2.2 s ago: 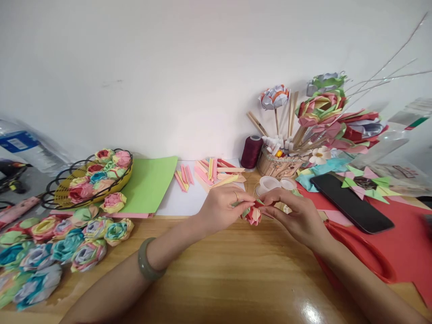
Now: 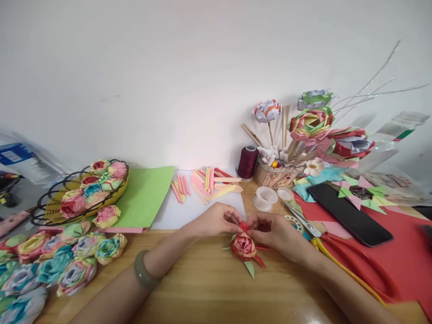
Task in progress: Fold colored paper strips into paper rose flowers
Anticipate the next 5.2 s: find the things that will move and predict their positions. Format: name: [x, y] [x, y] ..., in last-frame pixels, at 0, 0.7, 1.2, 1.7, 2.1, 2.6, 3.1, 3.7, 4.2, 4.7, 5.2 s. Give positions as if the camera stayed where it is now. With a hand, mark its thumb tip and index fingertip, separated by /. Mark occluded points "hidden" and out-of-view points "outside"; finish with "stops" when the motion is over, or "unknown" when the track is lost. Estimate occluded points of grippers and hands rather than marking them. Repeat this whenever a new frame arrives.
red and pink paper rose with green leaves: [244, 245] [243, 248] [243, 246] [248, 225] [241, 213] [246, 214] [245, 217] [246, 217] [243, 222] [251, 239] [254, 232]
left hand: [246, 235]/[243, 228] [244, 235]/[243, 232] [242, 232]/[242, 231] [239, 202]/[246, 208] [253, 220]/[253, 198] [252, 216]/[257, 203] [252, 217]/[253, 207] [249, 213]/[251, 199] [244, 200]/[253, 219] [256, 221]/[251, 212] [252, 219]/[255, 216]
right hand: [244, 233]/[245, 235] [244, 236]/[245, 238] [245, 236]/[247, 243] [259, 220]/[252, 219] [263, 214]/[260, 218] [254, 215]/[259, 226] [254, 222]/[256, 234] [252, 220]/[251, 212] [249, 224]/[245, 209] [249, 218]/[242, 210] [258, 217]/[255, 209]

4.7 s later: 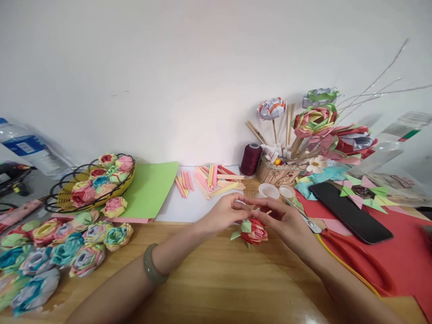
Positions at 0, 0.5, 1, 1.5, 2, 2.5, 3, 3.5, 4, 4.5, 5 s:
red and pink paper rose with green leaves: [253, 230] [256, 223] [255, 231] [253, 235] [251, 230] [253, 224] [248, 208] [251, 210] [248, 205] [253, 208] [260, 219]
left hand: [258, 214]/[254, 205] [255, 211]/[258, 209] [257, 216]/[253, 213] [256, 220]/[252, 217] [249, 214]/[248, 215] [250, 212]/[252, 215] [265, 224]/[265, 198] [262, 222]/[260, 202] [268, 225]/[256, 192] [267, 228]/[251, 191] [253, 207]/[263, 205]
right hand: [252, 210]/[246, 203] [261, 210]/[258, 202] [262, 217]/[257, 218] [257, 222]/[255, 222] [261, 216]/[257, 219] [264, 215]/[260, 215] [272, 212]/[266, 210] [258, 208]/[265, 221] [262, 207]/[265, 210] [264, 211]/[256, 202] [266, 201]/[266, 200]

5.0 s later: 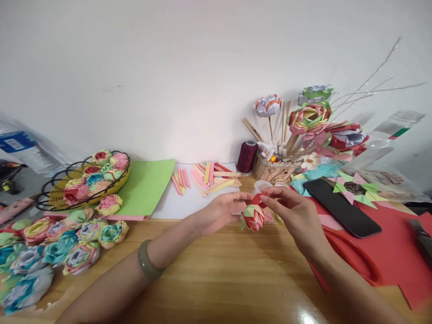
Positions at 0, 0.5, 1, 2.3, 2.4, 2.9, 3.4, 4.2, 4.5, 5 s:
red and pink paper rose with green leaves: [254, 215] [249, 228] [244, 212] [250, 224] [248, 229] [245, 234] [240, 232] [240, 236] stops
left hand: [248, 203]/[257, 201] [254, 216]/[252, 212] [246, 204]/[249, 199] [253, 215]/[244, 212] [252, 217]/[245, 213] [246, 218]/[245, 214] [242, 221]/[242, 216] [241, 225]/[239, 220] [241, 228]/[239, 219] [242, 225]/[242, 219]
right hand: [260, 197]/[261, 196] [251, 207]/[248, 205] [253, 208]/[248, 200] [255, 212]/[257, 217] [253, 211]/[255, 217] [244, 213]/[247, 217] [242, 218]/[243, 217] [241, 226]/[243, 226] [240, 221]/[242, 220] [244, 226]/[242, 226]

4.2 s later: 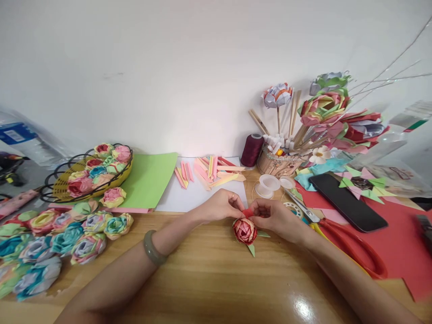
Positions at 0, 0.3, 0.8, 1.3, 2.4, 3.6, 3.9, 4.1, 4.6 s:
red and pink paper rose with green leaves: [245, 229] [245, 229] [247, 231] [246, 231] [246, 228] [246, 196] stops
left hand: [246, 219]/[244, 213] [246, 221]/[245, 213] [248, 218]/[248, 212] [244, 219]/[245, 215] [242, 216]/[242, 213] [263, 216]/[252, 188] [266, 221]/[248, 191] [266, 220]/[248, 192] [266, 218]/[253, 192]
right hand: [246, 220]/[248, 219] [245, 214]/[247, 214] [250, 220]/[248, 219] [249, 219]/[245, 220] [248, 214]/[249, 222] [266, 193]/[262, 203] [252, 201]/[260, 216] [252, 203]/[261, 217] [255, 202]/[264, 217]

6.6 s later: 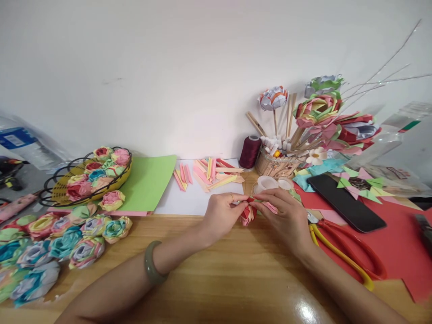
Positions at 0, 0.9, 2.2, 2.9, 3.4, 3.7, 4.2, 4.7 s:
red and pink paper rose with green leaves: [248, 213] [246, 215] [245, 228] [241, 230] [242, 232] [244, 237] [243, 230] [240, 228]
left hand: [248, 201]/[254, 200] [244, 204]/[246, 208] [251, 216]/[245, 210] [246, 217]/[245, 212] [241, 215]/[244, 213] [243, 221]/[243, 218] [245, 217]/[242, 211] [241, 217]/[242, 211]
right hand: [255, 201]/[252, 198] [253, 205]/[251, 201] [250, 211]/[254, 217] [247, 217]/[249, 220] [246, 217]/[248, 219] [245, 218]/[248, 221] [245, 215]/[246, 216] [244, 215]/[250, 218]

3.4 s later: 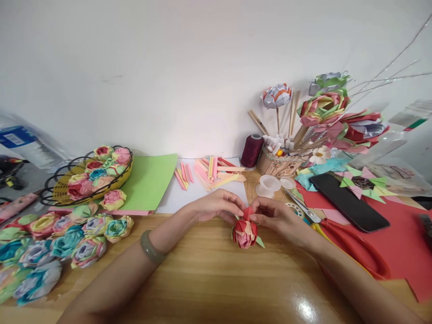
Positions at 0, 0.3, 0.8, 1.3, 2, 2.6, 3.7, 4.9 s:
red and pink paper rose with green leaves: [245, 232] [247, 237] [246, 230] [243, 228] [241, 227] [243, 232] [240, 230] [253, 206]
left hand: [244, 215]/[246, 212] [246, 221]/[246, 217] [248, 217]/[244, 211] [244, 217]/[244, 211] [244, 213]/[244, 212] [243, 220]/[241, 217] [244, 217]/[241, 213] [267, 223]/[267, 198]
right hand: [249, 217]/[251, 219] [247, 218]/[250, 221] [248, 215]/[249, 216] [246, 215]/[252, 218] [247, 217]/[244, 221] [247, 218]/[244, 220] [245, 217]/[247, 223] [267, 210]/[257, 204]

